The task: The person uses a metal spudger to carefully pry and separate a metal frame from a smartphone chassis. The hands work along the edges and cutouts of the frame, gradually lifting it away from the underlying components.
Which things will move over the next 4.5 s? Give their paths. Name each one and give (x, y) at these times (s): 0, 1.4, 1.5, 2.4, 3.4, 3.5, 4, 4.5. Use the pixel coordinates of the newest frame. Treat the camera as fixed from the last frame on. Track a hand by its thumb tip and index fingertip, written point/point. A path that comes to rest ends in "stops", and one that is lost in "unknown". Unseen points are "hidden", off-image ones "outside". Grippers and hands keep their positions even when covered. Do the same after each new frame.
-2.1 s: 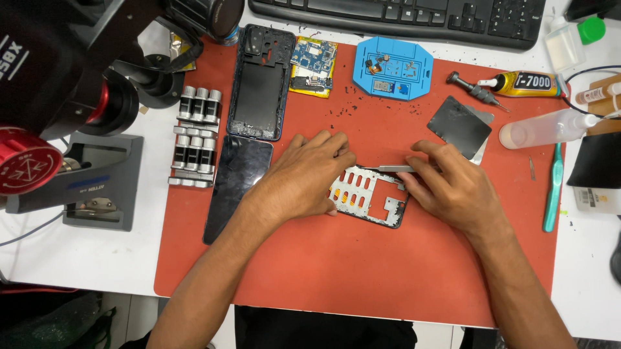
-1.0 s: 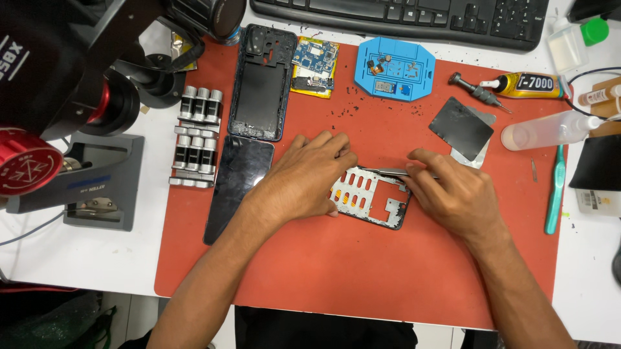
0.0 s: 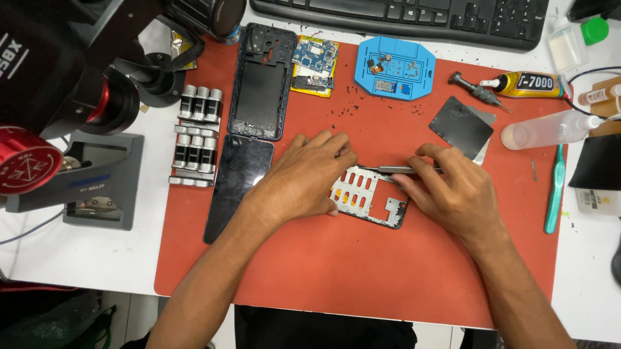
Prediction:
right hand: (402, 166)/(414, 164) (408, 164)/(413, 171) (415, 164)/(417, 178) (411, 164)/(418, 178) (404, 165)/(415, 168) (405, 167)/(418, 175) (408, 167)/(417, 174) (403, 169)/(395, 157)

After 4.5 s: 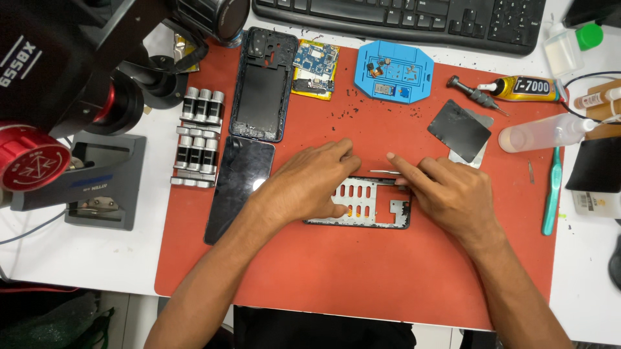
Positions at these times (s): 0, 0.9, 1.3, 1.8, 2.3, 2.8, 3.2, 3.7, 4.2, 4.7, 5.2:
metal spudger: (396, 173) (401, 164) (408, 159) (406, 163) (404, 180) (394, 192) (421, 157) (396, 185) (408, 186) (420, 186) (433, 187)
left hand: (339, 214)/(351, 174) (380, 178)/(364, 163) (353, 148)/(359, 142) (387, 171)/(371, 141) (375, 150)/(349, 163) (367, 148)/(358, 151) (370, 152)/(367, 144) (383, 184)/(380, 181) (388, 206)/(377, 203) (388, 196)/(375, 192) (382, 201)/(379, 198)
right hand: (401, 170)/(393, 159) (413, 167)/(405, 164) (417, 162)/(412, 158) (411, 164)/(407, 159) (399, 179)/(404, 176) (384, 194)/(385, 180) (407, 168)/(414, 155) (399, 180)/(398, 179) (398, 197)/(420, 209) (396, 190)/(419, 200) (398, 193)/(415, 202)

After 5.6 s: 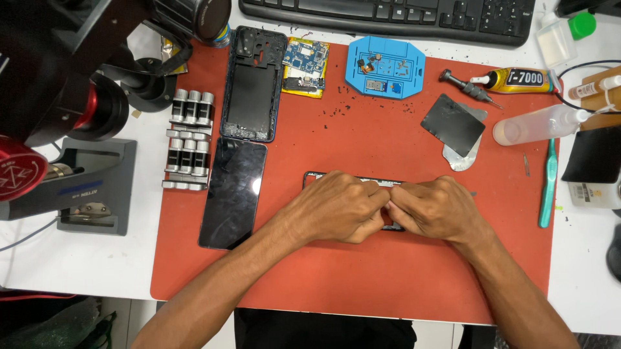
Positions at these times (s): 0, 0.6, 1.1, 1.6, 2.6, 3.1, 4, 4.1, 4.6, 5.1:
metal spudger: (427, 191) (427, 192) (428, 187) (429, 181) hidden hidden (399, 173) (399, 171) (397, 172) (392, 179)
left hand: (375, 208)/(369, 208) (375, 210)/(370, 209) (371, 207)/(367, 202) (374, 198)/(368, 195) (376, 210)/(369, 205) (369, 180)/(357, 179) (346, 145)/(344, 139) (344, 152)/(343, 149) (340, 225)/(336, 169) (341, 233)/(344, 177)
right hand: (391, 204)/(410, 210) (391, 204)/(412, 213) (389, 199)/(409, 209) (397, 186)/(388, 187) (391, 203)/(409, 210) (385, 184)/(400, 183) (394, 180)/(392, 169) (405, 172)/(394, 160) (394, 172)/(391, 170) (395, 181)/(399, 185)

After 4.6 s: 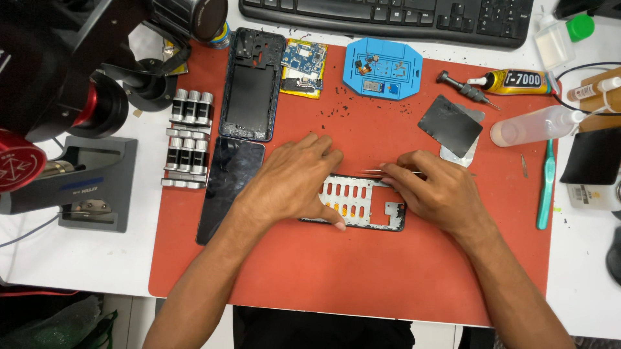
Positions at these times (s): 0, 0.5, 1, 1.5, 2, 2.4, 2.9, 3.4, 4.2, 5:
metal spudger: (393, 172) (387, 179) (382, 179) (372, 179) (377, 180) (375, 179) (410, 179) (398, 178) (389, 173) (391, 175)
left hand: (335, 224)/(332, 169) (337, 233)/(340, 177) (333, 230)/(336, 177) (333, 232)/(340, 178) (330, 230)/(343, 172) (333, 225)/(344, 172) (333, 225)/(346, 172) (320, 226)/(331, 169) stops
right hand: (389, 172)/(387, 170) (390, 181)/(394, 185) (392, 179)/(393, 187) (384, 177)/(380, 186) (386, 176)/(389, 188) (385, 178)/(390, 192) (386, 176)/(382, 177) (389, 173)/(390, 180) (391, 172)/(393, 171) (395, 174)/(403, 176)

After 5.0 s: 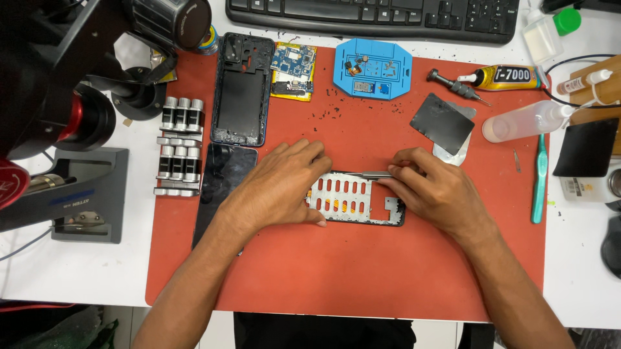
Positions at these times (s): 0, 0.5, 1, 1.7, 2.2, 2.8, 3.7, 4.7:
right hand: (389, 174)/(397, 175) (384, 173)/(392, 170) (383, 170)/(392, 165) (387, 171)/(397, 175) (388, 171)/(398, 174) (379, 170)/(389, 163) (381, 165)/(389, 163) (389, 168)/(399, 177)

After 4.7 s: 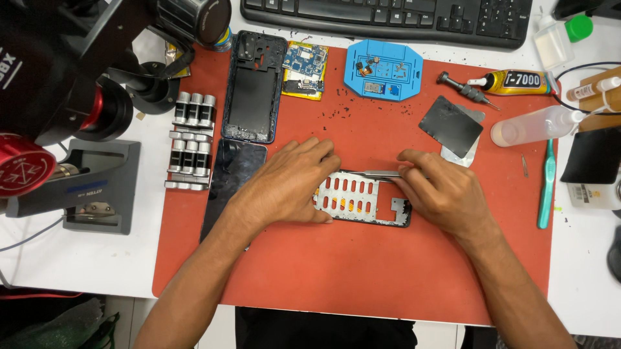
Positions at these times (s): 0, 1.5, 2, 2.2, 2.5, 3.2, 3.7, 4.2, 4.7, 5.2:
metal spudger: (390, 174) (389, 174) (388, 172) (386, 174) (387, 175) (388, 172) (387, 171) (390, 170) (379, 175) (403, 186)
left hand: (323, 224)/(332, 171) (324, 225)/(333, 169) (323, 225)/(332, 169) (324, 225)/(332, 169) (324, 224)/(332, 169) (323, 224)/(333, 169) (323, 224)/(332, 169) (324, 225)/(332, 169) (344, 184)/(351, 178) (359, 193)/(354, 193)
right hand: (398, 169)/(407, 177) (387, 169)/(398, 167) (391, 166)/(396, 167) (395, 167)/(405, 179) (392, 171)/(401, 176) (387, 171)/(397, 162) (391, 165)/(400, 166) (399, 166)/(406, 175) (392, 172)/(387, 175) (384, 184)/(374, 178)

